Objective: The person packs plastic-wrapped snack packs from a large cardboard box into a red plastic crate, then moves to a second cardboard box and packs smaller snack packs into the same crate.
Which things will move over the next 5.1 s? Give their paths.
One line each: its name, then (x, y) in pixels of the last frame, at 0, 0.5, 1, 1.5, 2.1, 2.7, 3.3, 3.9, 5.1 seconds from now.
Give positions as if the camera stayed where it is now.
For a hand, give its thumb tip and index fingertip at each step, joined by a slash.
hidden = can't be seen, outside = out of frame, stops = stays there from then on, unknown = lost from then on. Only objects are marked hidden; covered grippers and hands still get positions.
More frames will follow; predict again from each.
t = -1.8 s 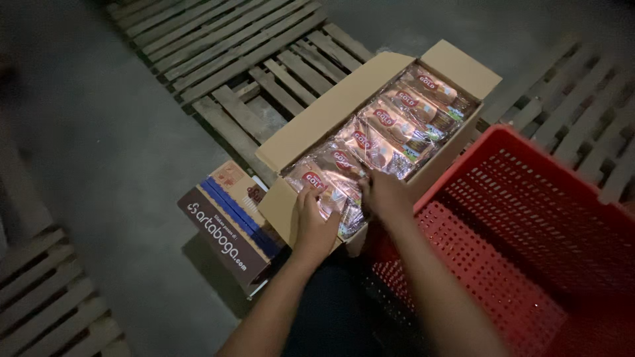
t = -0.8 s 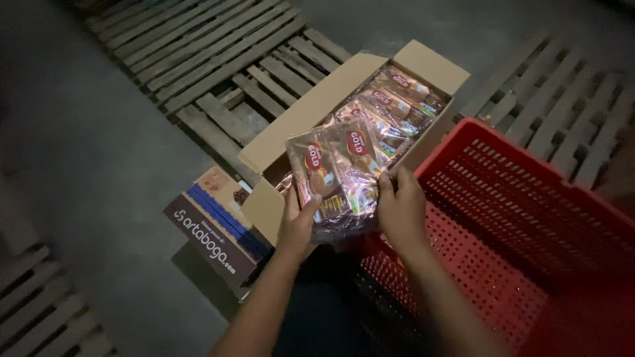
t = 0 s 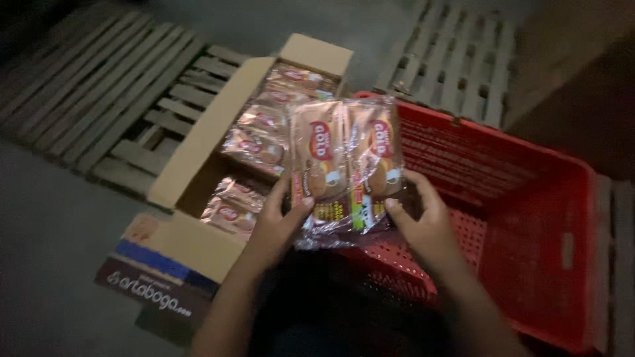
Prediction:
plastic-wrapped Gold biscuit bundle: (346, 169) (432, 196) (404, 193) (394, 195) (373, 183) (370, 179) stops
left hand: (310, 203)/(297, 165) (431, 204)/(409, 189) (387, 208)/(387, 190) (369, 203)/(370, 181) (344, 187)/(354, 183) (342, 182)/(343, 185) (342, 181)/(342, 183) (341, 179)/(341, 183) (341, 189)/(340, 186)
right hand: (382, 208)/(392, 175) (448, 230)/(457, 211) (411, 220)/(420, 206) (397, 222)/(412, 207) (377, 196)/(391, 187) (355, 206)/(362, 218) (358, 215)/(350, 188) (377, 205)/(348, 181) (365, 199)/(393, 184)

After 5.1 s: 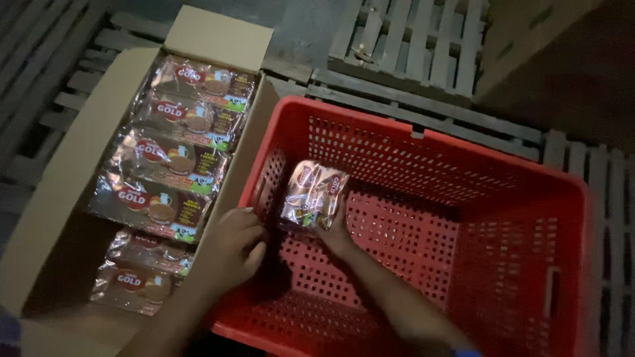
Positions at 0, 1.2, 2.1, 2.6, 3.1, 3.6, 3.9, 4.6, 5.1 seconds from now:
plastic-wrapped Gold biscuit bundle: (159, 183) (159, 183) (141, 203) (137, 203) (98, 227) (220, 293) (340, 247) (357, 247) (380, 215)
left hand: (264, 243)/(262, 238) (109, 256)/(112, 246) (150, 235)/(121, 222) (146, 229)/(139, 227) (62, 265)/(67, 274) (99, 322)/(97, 268) (312, 258)/(288, 216) (332, 258)/(314, 223) (354, 221)/(351, 200)
right hand: (310, 224)/(345, 197) (305, 307)/(296, 295) (142, 197)/(157, 160) (117, 199)/(150, 156) (149, 215)/(136, 198) (277, 322)/(290, 252) (385, 268)/(396, 228) (388, 264)/(393, 237) (404, 236)/(412, 214)

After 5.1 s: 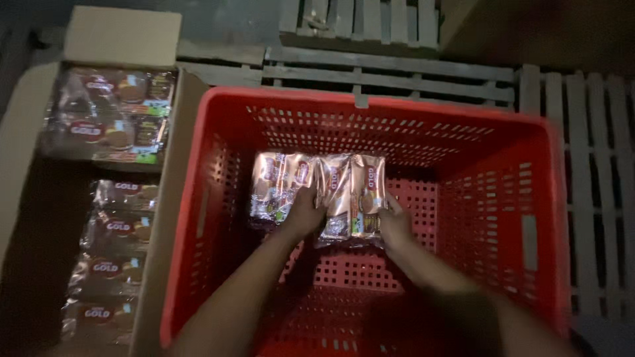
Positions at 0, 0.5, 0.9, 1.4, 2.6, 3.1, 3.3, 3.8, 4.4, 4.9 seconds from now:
plastic-wrapped Gold biscuit bundle: (112, 113) (112, 113) (112, 113) (112, 113) (112, 113) (112, 113) (112, 113) (112, 113) (94, 118) (92, 147)
left hand: (325, 209)/(320, 186) (308, 199)/(314, 196) (303, 220)/(297, 184) (301, 221)/(294, 184) (302, 214)/(296, 199) (97, 226)/(103, 218) (67, 176)/(69, 167) (137, 163)/(116, 169) (90, 162)/(89, 171) (78, 165)/(83, 185)
right hand: (378, 215)/(383, 190) (362, 213)/(376, 188) (338, 236)/(325, 207) (341, 225)/(318, 196) (363, 235)/(351, 217) (319, 273)/(313, 263) (242, 239)/(231, 233) (120, 110)/(113, 91) (100, 122)/(110, 71) (78, 127)/(96, 107)

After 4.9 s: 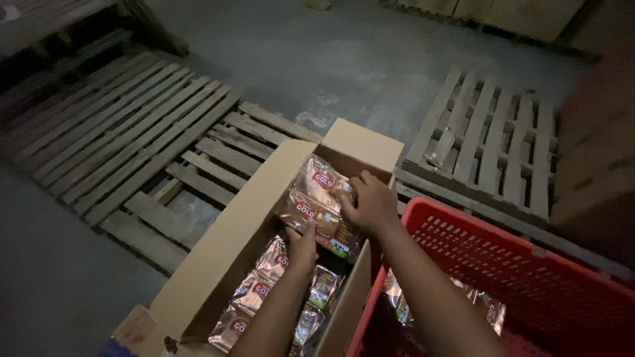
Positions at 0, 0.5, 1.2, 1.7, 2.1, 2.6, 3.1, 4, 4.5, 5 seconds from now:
plastic-wrapped Gold biscuit bundle: (323, 206) (325, 209) outside outside outside outside outside outside stops
left hand: (314, 215)/(289, 225) (315, 224)/(300, 214) outside/(448, 344) outside outside outside outside/(503, 345) outside/(507, 344) outside/(502, 345) outside
right hand: (342, 195)/(348, 185) (355, 216)/(358, 195) outside outside outside outside outside outside/(515, 355) outside outside

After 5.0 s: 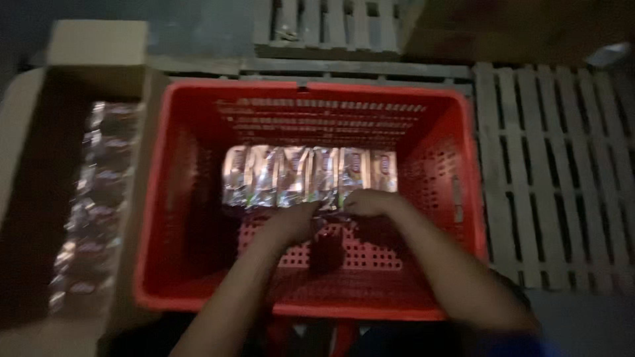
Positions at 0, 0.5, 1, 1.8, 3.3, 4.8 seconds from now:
plastic-wrapped Gold biscuit bundle: (85, 272) (85, 272) (85, 272) (93, 281) (44, 296) outside
left hand: (323, 225)/(324, 208) (166, 325)/(172, 311) (8, 279)/(22, 271) (63, 271)/(80, 275) outside outside
right hand: (345, 209)/(347, 214) (321, 258)/(315, 250) (120, 262)/(117, 255) (126, 249)/(140, 240) (98, 250)/(81, 243) (3, 253)/(15, 236)

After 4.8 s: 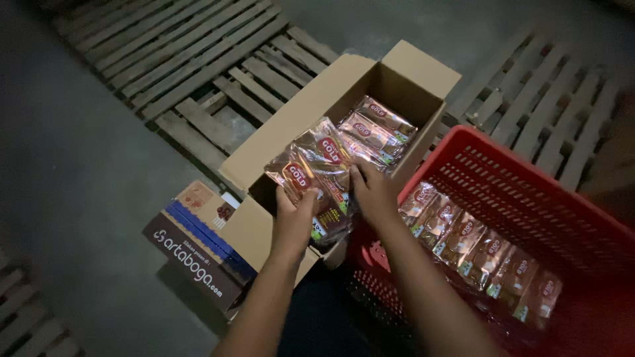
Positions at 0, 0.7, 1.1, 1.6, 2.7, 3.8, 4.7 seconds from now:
plastic-wrapped Gold biscuit bundle: (317, 180) (563, 303) (565, 306) (503, 276) (515, 291) (432, 276) (438, 250)
left hand: (322, 191)/(292, 186) (455, 279)/(440, 246) (473, 301)/(450, 297) (426, 289)/(407, 287) (408, 239)/(419, 236) (400, 210)/(397, 204) (398, 212)/(395, 206)
right hand: (352, 170)/(350, 162) (545, 260)/(540, 242) (520, 278)/(513, 265) (460, 271)/(450, 264) (438, 308)/(426, 282) (430, 292)/(425, 300) (422, 305)/(426, 313)

